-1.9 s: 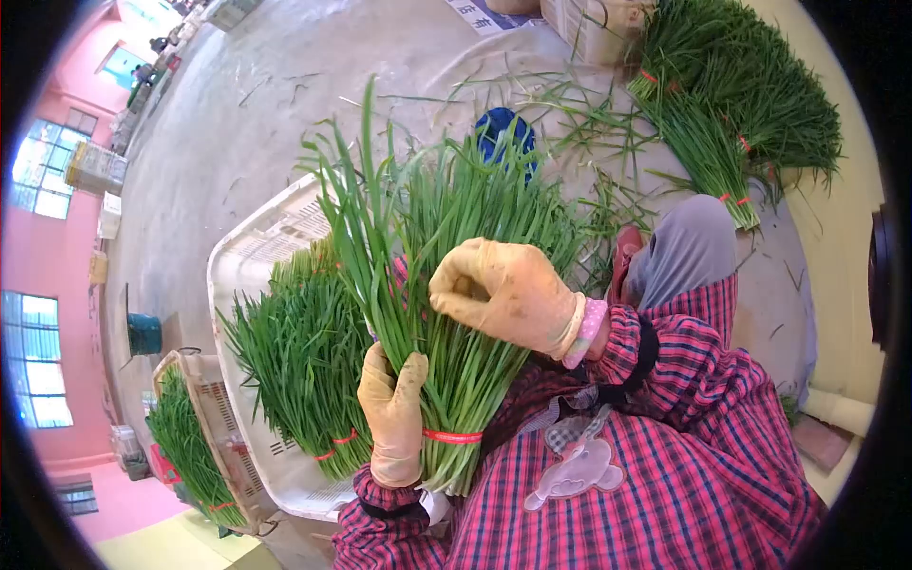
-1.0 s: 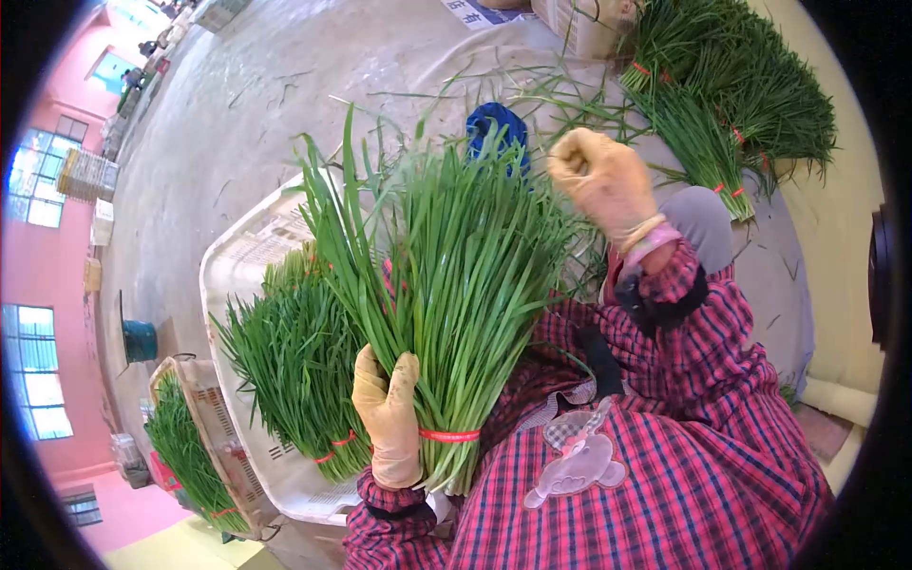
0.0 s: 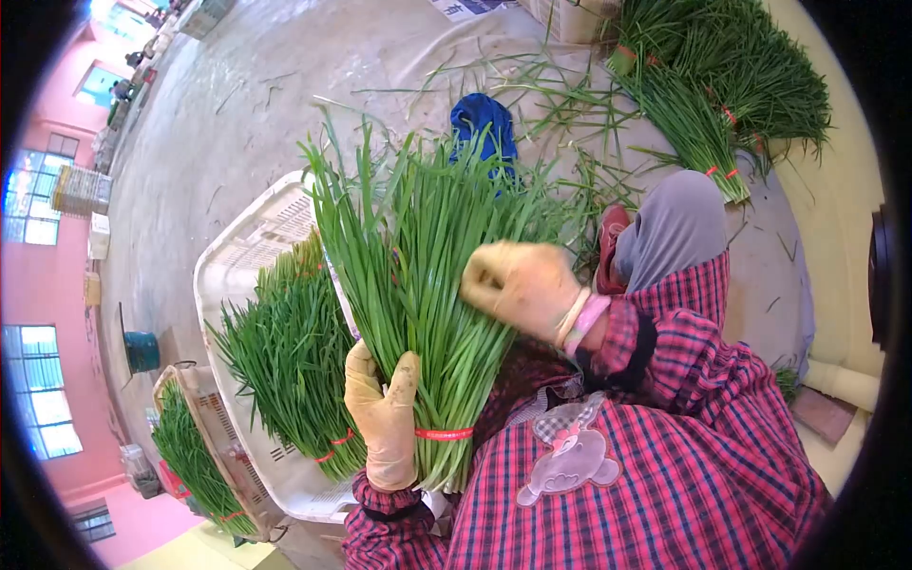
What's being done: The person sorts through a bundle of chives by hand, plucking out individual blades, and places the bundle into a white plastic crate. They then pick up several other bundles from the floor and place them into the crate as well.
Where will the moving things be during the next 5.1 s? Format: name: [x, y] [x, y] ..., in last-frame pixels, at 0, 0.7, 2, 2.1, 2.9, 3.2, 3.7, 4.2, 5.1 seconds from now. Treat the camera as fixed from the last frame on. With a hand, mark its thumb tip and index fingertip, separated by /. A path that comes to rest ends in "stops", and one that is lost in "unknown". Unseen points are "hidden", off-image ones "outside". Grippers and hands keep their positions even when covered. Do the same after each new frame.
chive bundle with red band: [435, 296] [430, 294] [400, 277] [398, 280] [370, 278] [350, 235] [374, 211] [385, 224] [434, 204]
left hand: [410, 358]/[383, 329] [418, 358]/[386, 320] [403, 350]/[385, 323] [401, 350]/[383, 325] [330, 322]/[338, 302] [313, 264]/[324, 244] [373, 246]/[365, 228] [352, 259]/[346, 242] [455, 220]/[379, 159]
right hand: [471, 288]/[481, 279] [452, 295]/[468, 282] [426, 304]/[441, 279] [429, 269]/[443, 261] [521, 292]/[466, 228] [449, 357]/[377, 381] [423, 279]/[416, 251] [493, 120]/[494, 115] [416, 185]/[364, 130]

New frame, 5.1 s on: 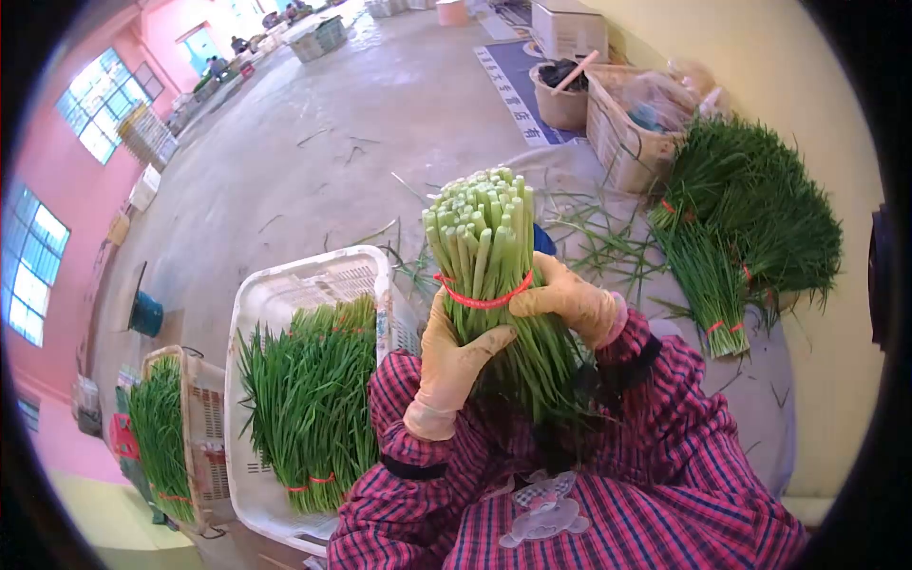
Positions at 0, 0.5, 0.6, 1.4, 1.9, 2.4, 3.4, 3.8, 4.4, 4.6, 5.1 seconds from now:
chive bundle with red band: [506, 321] [462, 320] [479, 326] [518, 327] [531, 335] [538, 346] [524, 336] [493, 317] [338, 272] [273, 244] [227, 362]
left hand: [514, 334]/[471, 275] [488, 343]/[424, 298] [500, 348]/[427, 304] [531, 355]/[468, 317] [544, 372]/[485, 326] [552, 388]/[494, 337] [540, 369]/[481, 324] [506, 387]/[431, 309] [261, 436]/[251, 422] [264, 472]/[259, 471] [274, 463]/[285, 471]
right hand: [508, 309]/[477, 256] [547, 348]/[544, 278] [558, 317]/[562, 232] [766, 118]/[733, 112] [617, 207]/[592, 192] [589, 267]/[576, 251] [615, 277]/[595, 204] [528, 333]/[515, 279] [363, 293]/[358, 249] [293, 249]/[270, 208] [245, 353]/[213, 334]

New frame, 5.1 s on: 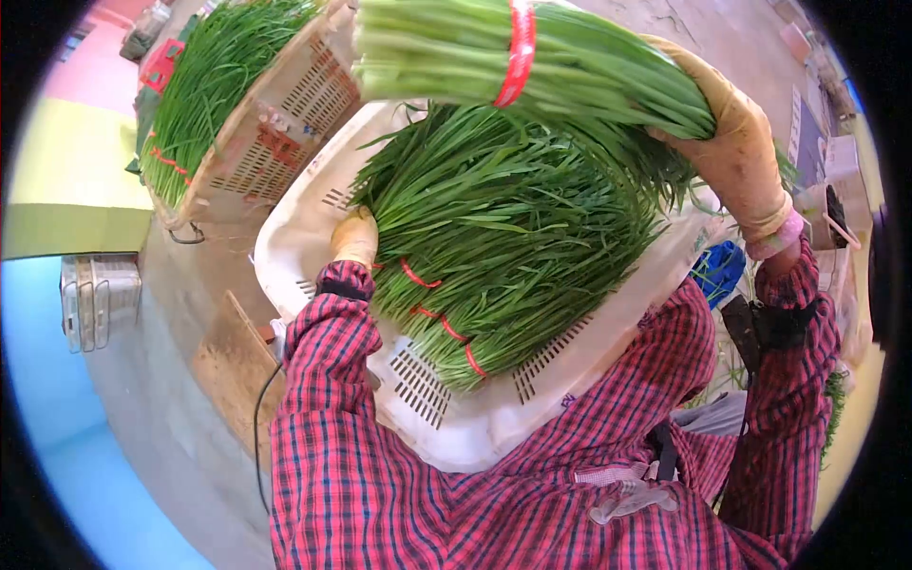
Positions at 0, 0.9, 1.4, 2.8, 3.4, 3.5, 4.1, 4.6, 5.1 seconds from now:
chive bundle with red band: [598, 85] [572, 140] [582, 147] [418, 146] [408, 175] [402, 179] [401, 172] [407, 158] [399, 166]
left hand: [363, 204]/[360, 219] [390, 256]/[384, 264] [246, 160]/[252, 188] [381, 224]/[380, 241] [390, 241]/[385, 241] [394, 249]/[387, 252] [380, 243]/[359, 223] [376, 242]/[357, 223] [374, 237]/[357, 216]
right hand: [659, 124]/[650, 45] [608, 176]/[613, 120] [612, 182]/[621, 129] [461, 110]/[409, 98] [406, 174]/[381, 171] [404, 174]/[381, 172] [408, 178]/[393, 177] [424, 191]/[403, 182] [433, 283]/[421, 272]

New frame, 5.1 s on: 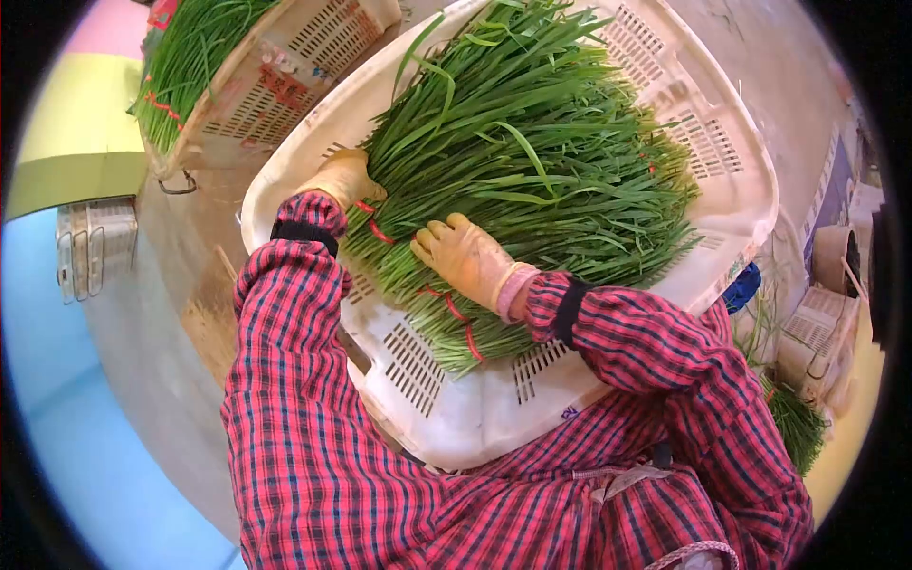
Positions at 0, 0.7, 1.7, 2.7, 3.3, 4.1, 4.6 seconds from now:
right hand: [440, 260]/[427, 245] [481, 358]/[480, 343] [480, 355]/[470, 345] [467, 305]/[467, 300] [458, 322]/[457, 317] [443, 313]/[442, 308] [453, 329]/[449, 327]

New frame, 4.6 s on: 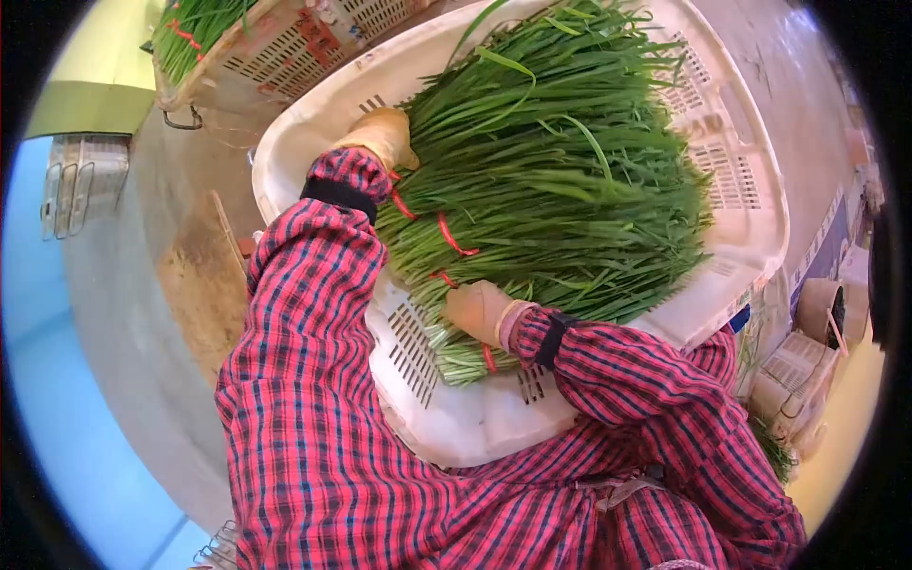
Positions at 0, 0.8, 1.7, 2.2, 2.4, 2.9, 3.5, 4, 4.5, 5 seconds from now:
chive bundle with red band: [449, 97] [453, 97] [445, 112] [481, 91] [490, 81] stops
left hand: [414, 166]/[393, 141] [411, 165]/[391, 141] [419, 176]/[404, 149] [499, 125]/[465, 57] [586, 129]/[562, 63] [582, 128]/[563, 69] [602, 131]/[566, 76] [525, 75]/[518, 51] [482, 246]/[456, 232] [502, 361]/[471, 339]
right hand: [462, 318]/[457, 315] [460, 314]/[455, 310] [442, 255]/[437, 252] [612, 196]/[598, 142] [602, 196]/[594, 144] [643, 199]/[643, 158] [756, 257]/[762, 217] [759, 375]/[757, 357] [734, 386]/[729, 371] [729, 391]/[723, 375]

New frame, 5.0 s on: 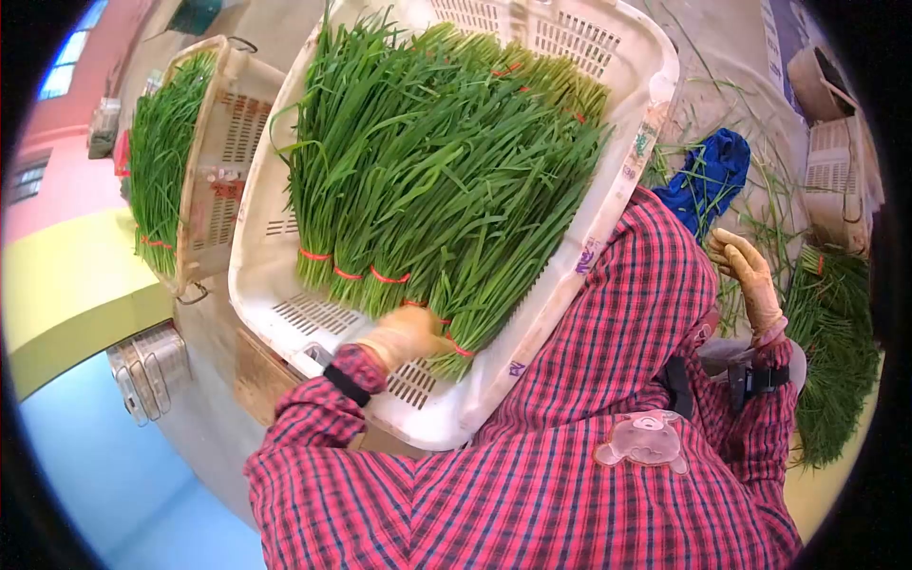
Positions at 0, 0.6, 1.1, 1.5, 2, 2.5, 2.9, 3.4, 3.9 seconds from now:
chive bundle with red band: [325, 157] [325, 157] [325, 157] [325, 157] [325, 157] [332, 152] [330, 131] [341, 128] [341, 128]
left hand: [454, 346]/[429, 340] [483, 330]/[464, 330] [312, 167]/[283, 152] [381, 124]/[341, 103] [305, 171]/[283, 151] [329, 251]/[319, 243] [327, 200]/[305, 190] [425, 112]/[392, 83] [467, 91]/[452, 74]
right hand: [731, 248]/[717, 234] [714, 280]/[703, 264] [719, 298]/[710, 284] [707, 301]/[702, 290] [700, 284]/[694, 272] [690, 301]/[690, 280] [703, 291]/[698, 281] [709, 300]/[702, 286] [770, 348]/[767, 325]

